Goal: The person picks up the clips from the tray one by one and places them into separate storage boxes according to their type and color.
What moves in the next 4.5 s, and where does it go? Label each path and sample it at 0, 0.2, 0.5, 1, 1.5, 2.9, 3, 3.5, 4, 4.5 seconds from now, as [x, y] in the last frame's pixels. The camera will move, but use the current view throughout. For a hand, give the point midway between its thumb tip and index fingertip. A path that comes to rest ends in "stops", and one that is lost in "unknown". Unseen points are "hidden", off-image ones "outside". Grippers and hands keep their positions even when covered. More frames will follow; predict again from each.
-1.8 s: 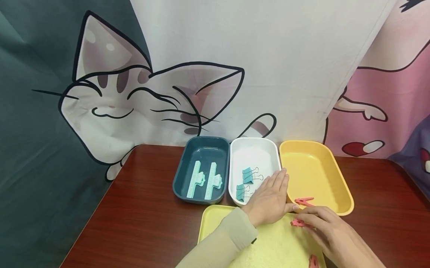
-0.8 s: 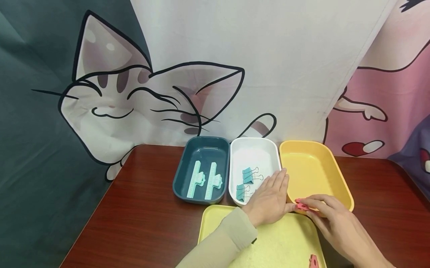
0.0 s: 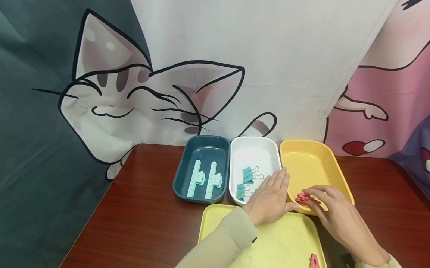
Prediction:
pink clothespin: [304, 197] [304, 195] [303, 192] [304, 189] [303, 188] [301, 189] stops
right hand: [307, 200] [303, 196] [304, 196] [305, 192] [305, 191] [302, 192] stops

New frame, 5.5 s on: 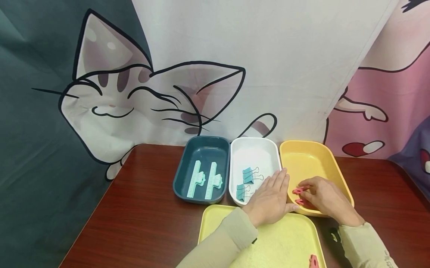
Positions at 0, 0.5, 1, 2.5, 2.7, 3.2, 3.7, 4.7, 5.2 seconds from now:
right hand: [301, 193] [303, 188] [305, 190] [310, 221] [307, 227] [305, 250] [306, 265] [305, 267] outside

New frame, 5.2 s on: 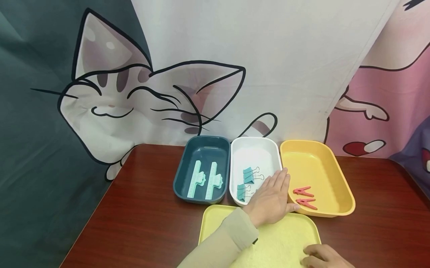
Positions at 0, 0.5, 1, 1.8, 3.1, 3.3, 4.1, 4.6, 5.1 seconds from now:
pink clothespin: hidden hidden [305, 257] [303, 254] [306, 241] [307, 236] [308, 223] [307, 212] [305, 206]

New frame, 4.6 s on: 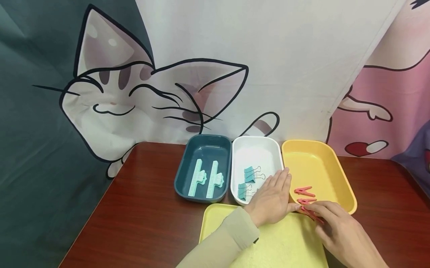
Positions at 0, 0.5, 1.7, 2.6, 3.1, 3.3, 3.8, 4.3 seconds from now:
pink clothespin: [308, 212] [306, 206] [306, 189] [303, 184] [302, 180] stops
right hand: [310, 218] [307, 209] [308, 192] [305, 186] [302, 183] stops

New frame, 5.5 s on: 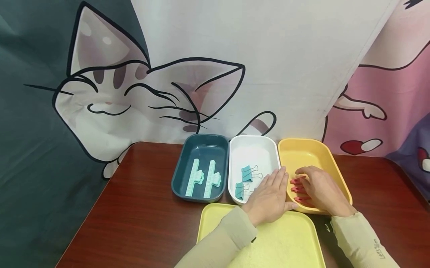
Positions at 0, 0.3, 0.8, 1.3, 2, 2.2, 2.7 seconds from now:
right hand: [300, 178] [300, 178] [304, 185] [300, 195] [296, 234] [288, 242] [286, 263]

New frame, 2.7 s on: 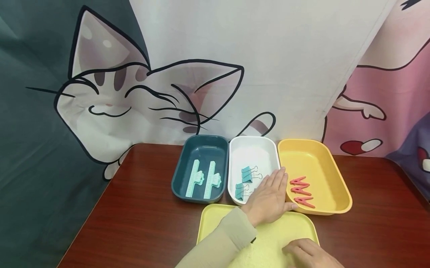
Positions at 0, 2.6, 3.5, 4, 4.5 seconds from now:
pink clothespin: hidden hidden [285, 266] [293, 257] [297, 238]

